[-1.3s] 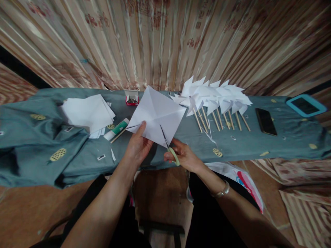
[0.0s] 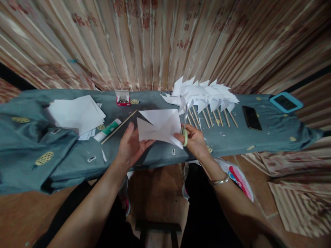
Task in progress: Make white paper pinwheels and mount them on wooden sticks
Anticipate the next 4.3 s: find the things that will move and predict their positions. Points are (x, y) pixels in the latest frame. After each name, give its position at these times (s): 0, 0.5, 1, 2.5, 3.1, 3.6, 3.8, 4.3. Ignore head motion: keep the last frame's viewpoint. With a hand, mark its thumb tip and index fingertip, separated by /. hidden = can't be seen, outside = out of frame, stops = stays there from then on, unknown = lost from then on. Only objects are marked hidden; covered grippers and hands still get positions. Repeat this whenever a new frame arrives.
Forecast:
white square paper with diagonal slits: (159, 127) (150, 126) (135, 116) (140, 117) stops
scissors with light green handles: (185, 129) (172, 130) (164, 147) (163, 150) stops
left hand: (137, 121)/(148, 125) (157, 133)/(150, 123) (140, 124)/(130, 116) (143, 126)/(138, 121) (142, 126)/(137, 120) (143, 126)/(138, 121) stops
right hand: (173, 135)/(176, 129) (161, 136)/(165, 129) (158, 155)/(159, 153) (157, 158)/(160, 161) (157, 161)/(160, 160) (157, 161)/(159, 158) stops

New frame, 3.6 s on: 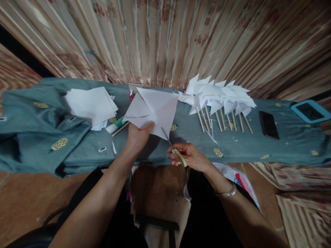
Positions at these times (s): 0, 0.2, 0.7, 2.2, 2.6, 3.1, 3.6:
white square paper with diagonal slits: (153, 113) (154, 113) (153, 113) (159, 118) (161, 119) stops
left hand: (155, 122)/(149, 116) (156, 123)/(151, 118) (155, 123)/(151, 118) (160, 128)/(156, 122) (162, 129)/(158, 125) stops

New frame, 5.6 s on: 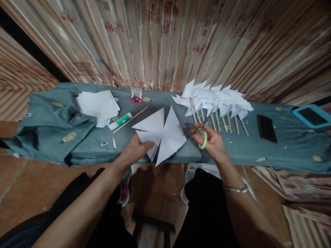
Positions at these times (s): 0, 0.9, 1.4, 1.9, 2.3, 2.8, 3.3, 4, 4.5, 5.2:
white square paper with diagonal slits: hidden (170, 115) (151, 111) (140, 110) (144, 112) (145, 112) (145, 113) (144, 112) stops
scissors with light green handles: (203, 129) (194, 125) (177, 125) (163, 149) (162, 148) (162, 148) (162, 148) stops
right hand: (192, 135)/(193, 128) (182, 128)/(186, 126) (167, 128)/(170, 127) (159, 155)/(155, 155) (156, 155)/(154, 155) (156, 154)/(154, 153) (155, 156)/(153, 154) (155, 156)/(153, 154) (154, 158)/(153, 154) (152, 157)/(154, 154)

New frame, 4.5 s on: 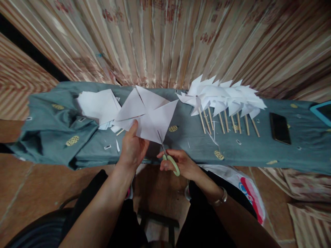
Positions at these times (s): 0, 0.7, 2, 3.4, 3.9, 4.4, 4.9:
white square paper with diagonal slits: (147, 114) (145, 114) (153, 117) (158, 120) stops
left hand: (137, 120)/(141, 112) (135, 120)/(139, 111) (148, 123)/(147, 117) (161, 133)/(158, 129) (163, 134)/(159, 133) stops
right hand: (159, 165)/(158, 159) (158, 165)/(159, 159) (159, 161)/(161, 157) (160, 159)/(160, 154) (161, 159)/(163, 155) (164, 159)/(168, 157) (166, 158)/(166, 157)

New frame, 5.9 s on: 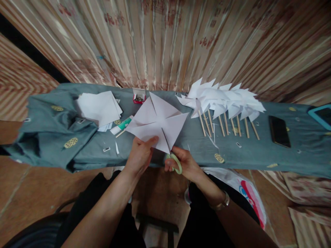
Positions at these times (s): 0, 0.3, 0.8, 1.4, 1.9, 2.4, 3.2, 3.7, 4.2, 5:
white square paper with diagonal slits: (158, 122) (158, 122) (160, 123) (159, 123) (152, 119) (161, 125) (159, 129) stops
scissors with light green handles: (172, 156) (172, 156) (173, 155) (173, 155) (178, 159) (193, 140) (194, 136) (191, 133) (200, 139) (200, 139)
green and white glue stick: (124, 125) (124, 125) (124, 125) (124, 125) (124, 125) (124, 125) (124, 125) (122, 123) (125, 120) (173, 122)
white glue stick cap: (114, 131) (114, 131) (114, 131) (114, 131) (114, 131) (114, 131) (114, 131) (114, 130) (118, 131) (131, 133)
left hand: (163, 136)/(156, 134) (163, 137)/(157, 136) (164, 138)/(159, 136) (163, 138)/(157, 138) (157, 133)/(149, 130) (165, 137)/(162, 130) (145, 137)/(140, 121) (120, 131)/(120, 122) (127, 130)/(127, 124) (138, 134)/(137, 132)
right hand: (161, 163)/(165, 159) (162, 164)/(164, 159) (162, 163)/(168, 160) (162, 162)/(169, 160) (171, 170)/(172, 157) (195, 146)/(200, 136) (198, 141)/(200, 138) (181, 141)/(181, 137) (176, 141)/(174, 137) (178, 124)/(176, 127)

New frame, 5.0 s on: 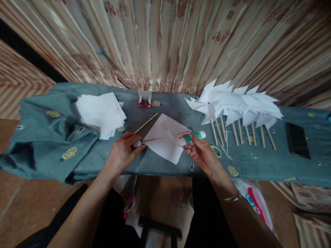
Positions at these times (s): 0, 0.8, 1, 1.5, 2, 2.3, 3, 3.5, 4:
green and white glue stick: (191, 138) (184, 129) (183, 128) (177, 129) (171, 128) (169, 128) (167, 130) (166, 131) (163, 132)
left hand: (144, 144)/(143, 141) (169, 156)/(173, 145) (173, 157)/(177, 144) (172, 156)/(175, 143) (171, 157)/(174, 144) stops
right hand: (192, 135)/(188, 137) (187, 128)/(183, 131) (186, 129)/(183, 130) (174, 134)/(176, 130) (170, 133)/(174, 133) (168, 133)/(173, 134) (167, 135)/(172, 134) stops

